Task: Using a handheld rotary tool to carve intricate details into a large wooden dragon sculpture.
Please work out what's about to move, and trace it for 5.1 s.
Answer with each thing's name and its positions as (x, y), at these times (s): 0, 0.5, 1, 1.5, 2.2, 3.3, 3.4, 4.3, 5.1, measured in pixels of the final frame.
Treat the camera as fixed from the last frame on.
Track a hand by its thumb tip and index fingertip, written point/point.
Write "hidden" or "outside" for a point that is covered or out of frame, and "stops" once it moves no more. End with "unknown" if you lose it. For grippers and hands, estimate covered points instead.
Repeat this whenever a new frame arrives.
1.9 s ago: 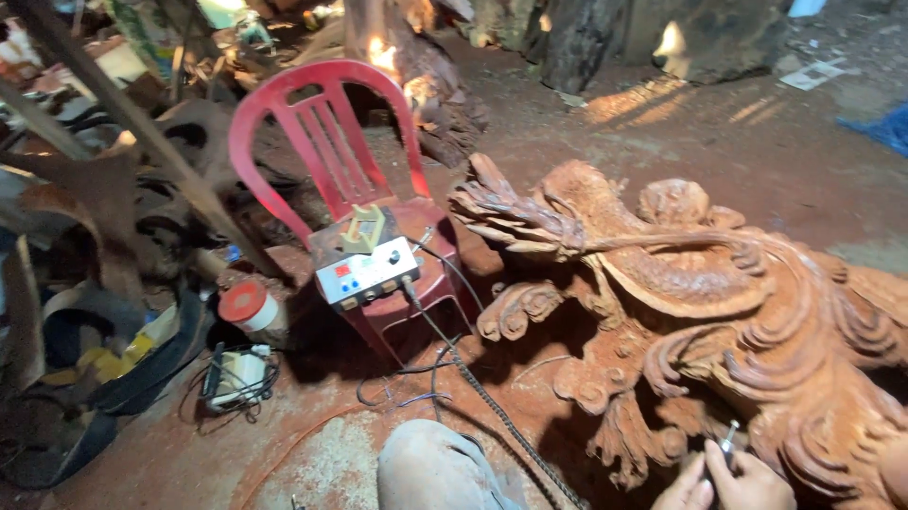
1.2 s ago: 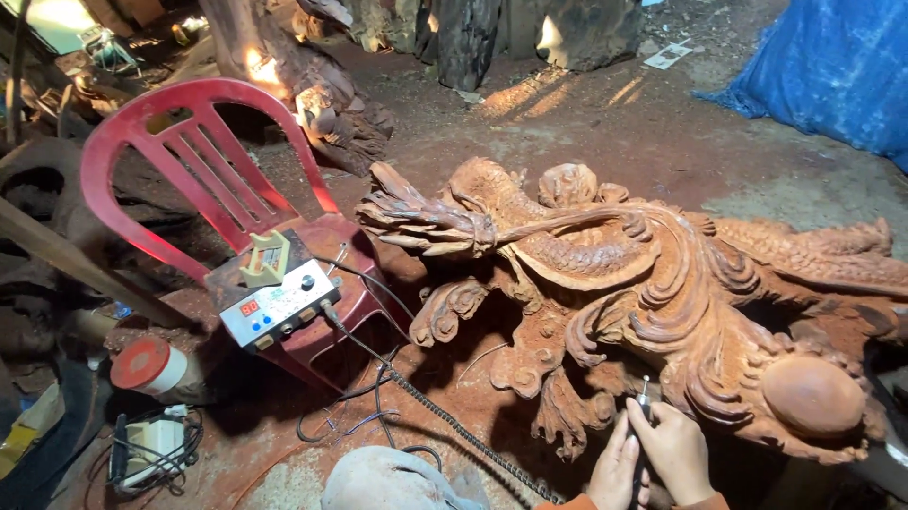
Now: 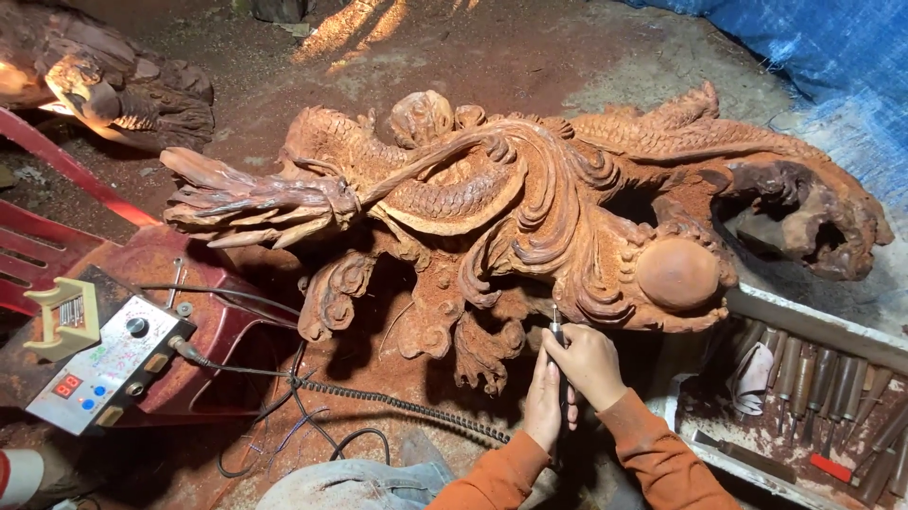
left hand: (549, 360)/(545, 333) (549, 361)/(546, 335) (557, 364)/(552, 334) (556, 365)/(551, 336) (565, 373)/(557, 344) (570, 381)/(562, 347) (571, 383)/(565, 350) (563, 380)/(555, 348) (557, 377)/(548, 345)
right hand: (549, 337)/(565, 355) (547, 336)/(559, 343) (554, 339)/(560, 337) (553, 341)/(560, 340) (560, 343)/(569, 354) (566, 349)/(569, 353) (568, 350)/(569, 350) (558, 349)/(565, 361) (550, 346)/(562, 362)

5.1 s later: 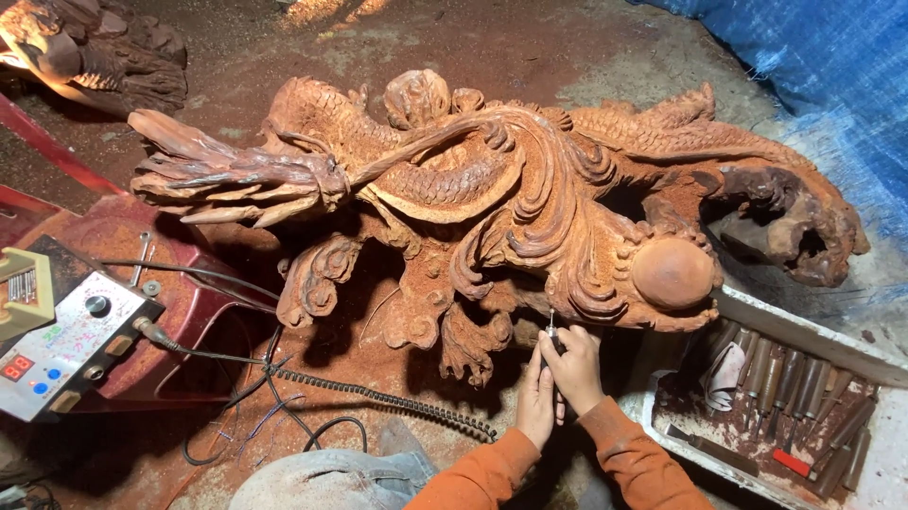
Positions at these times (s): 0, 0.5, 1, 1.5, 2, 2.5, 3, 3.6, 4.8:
handheld rotary carving tool: (549, 354) (553, 354) (554, 351) (529, 321) (525, 307) (526, 309) (525, 314) (523, 314) (529, 308)
left hand: (549, 367)/(540, 336) (552, 368)/(545, 338) (553, 366)/(544, 335) (525, 341)/(522, 307) (524, 322)/(531, 292) (521, 325)/(527, 297) (519, 330)/(525, 301) (519, 329)/(524, 300) (529, 321)/(531, 289)
right hand: (543, 336)/(553, 352) (546, 337)/(555, 351) (548, 335)/(553, 343) (529, 309)/(519, 330) (529, 290)/(520, 320) (526, 294)/(512, 312) (525, 297)/(517, 323) (525, 299)/(516, 323) (542, 295)/(517, 289)

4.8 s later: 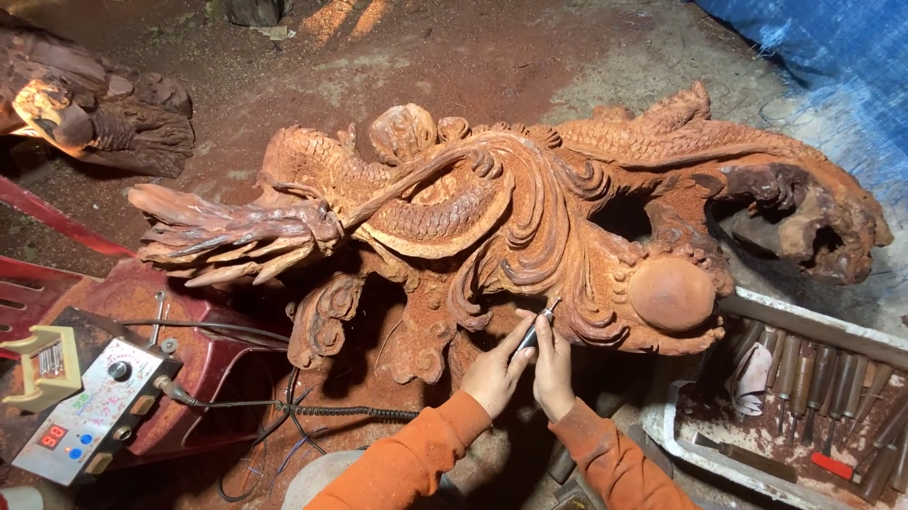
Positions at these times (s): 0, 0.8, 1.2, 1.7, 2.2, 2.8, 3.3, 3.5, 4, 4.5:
handheld rotary carving tool: (531, 336) (535, 332) (525, 337) (518, 337) (518, 337) (517, 339) (519, 335) (515, 339) stops
left hand: (530, 351)/(531, 317) (534, 349)/(533, 316) (525, 356)/(522, 322) (514, 356)/(514, 322) (513, 360)/(514, 324) stops
right hand: (543, 320)/(518, 314) (552, 316)/(522, 315) (539, 317)/(514, 319) (533, 312)/(509, 318) (533, 312)/(508, 321) (529, 314)/(506, 326) (530, 311)/(506, 323) (527, 316)/(508, 324) (525, 321)/(499, 331) (521, 319)/(495, 330)

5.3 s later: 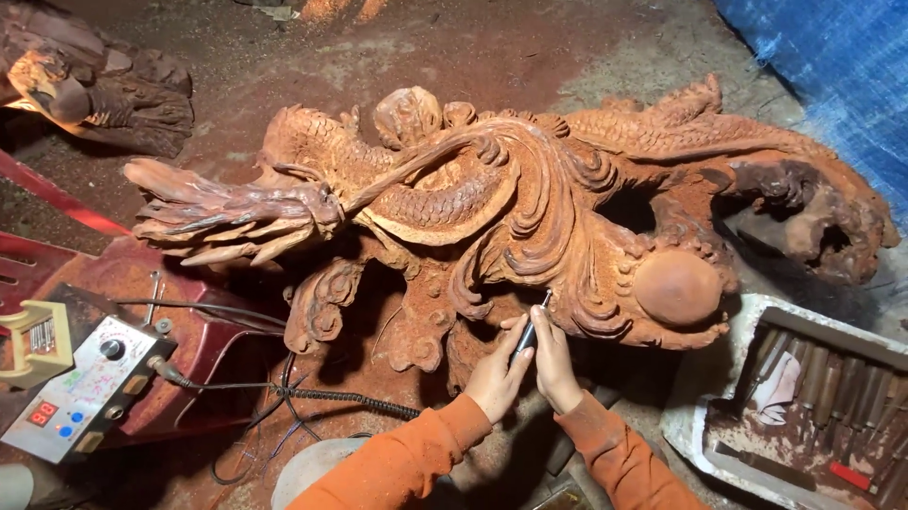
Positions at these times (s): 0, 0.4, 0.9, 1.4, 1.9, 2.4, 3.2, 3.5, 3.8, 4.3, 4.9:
handheld rotary carving tool: (528, 334) (530, 337) (525, 335) (523, 328) (525, 323) (526, 322) (527, 346) (533, 354) (552, 371) (575, 357) (573, 351)
left hand: (527, 355)/(525, 317) (526, 360)/(527, 319) (522, 355)/(521, 317) (522, 347)/(524, 309) (527, 338)/(529, 301) (527, 334)/(531, 299) (522, 367)/(526, 327) (530, 374)/(534, 336) (551, 387)/(536, 353) (573, 373)/(563, 345) (568, 368)/(560, 338)
right hand: (538, 310)/(506, 325) (541, 314)/(510, 317) (533, 312)/(507, 312) (537, 305)/(504, 313) (538, 295)/(513, 305) (543, 295)/(522, 303) (543, 325)/(508, 337) (551, 333)/(516, 340) (543, 357)/(541, 367) (555, 347)/(588, 364) (553, 340)/(579, 354)

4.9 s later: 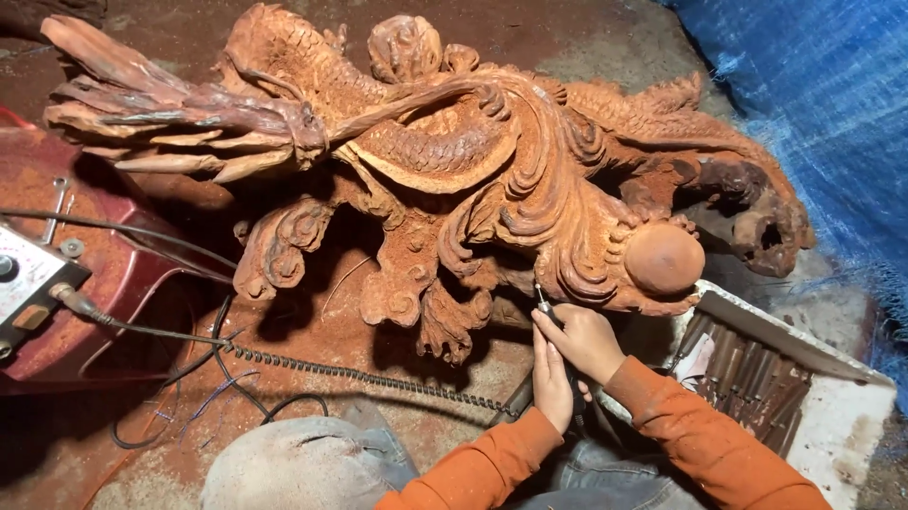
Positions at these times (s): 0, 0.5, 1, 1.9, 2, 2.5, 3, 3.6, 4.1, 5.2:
handheld rotary carving tool: (553, 329) (554, 327) (553, 328) (558, 333) (559, 334) (564, 337) (565, 337) (570, 335) (580, 336) (610, 352)
left hand: (550, 343)/(538, 316) (549, 341)/(538, 315) (548, 340)/(537, 314) (553, 344)/(541, 317) (555, 345)/(541, 317) (560, 350)/(547, 322) (561, 352)/(549, 323) (564, 351)/(550, 320) (578, 353)/(563, 319) (609, 367)/(596, 331)
right hand: (539, 316)/(557, 331) (538, 315)/(556, 331) (538, 314)/(553, 330) (544, 318)/(555, 332) (545, 318)/(554, 329) (549, 323)/(571, 341) (551, 326)/(563, 336) (557, 323)/(566, 330) (571, 322)/(577, 331) (604, 337)/(602, 340)

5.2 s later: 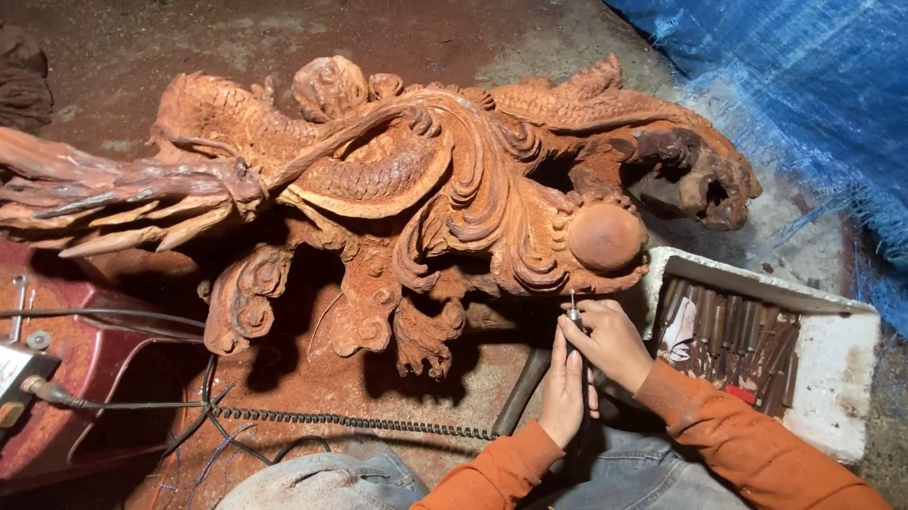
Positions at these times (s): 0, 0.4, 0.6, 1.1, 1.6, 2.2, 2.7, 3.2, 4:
handheld rotary carving tool: (575, 337) (573, 337) (572, 338) (569, 335) (565, 337) (552, 338) stops
left hand: (573, 353)/(559, 320) (573, 352)/(556, 320) (571, 351)/(554, 319) (568, 349)/(552, 318) (563, 349)/(548, 319) (550, 349)/(535, 320) (556, 351)/(540, 321) stops
right hand: (565, 324)/(567, 327) (563, 323)/(569, 332) (562, 322)/(565, 329) (559, 320)/(563, 330) (552, 322)/(559, 329) (538, 322)/(546, 328) (545, 322)/(550, 328) (546, 326)/(552, 330) (543, 319)/(557, 332)

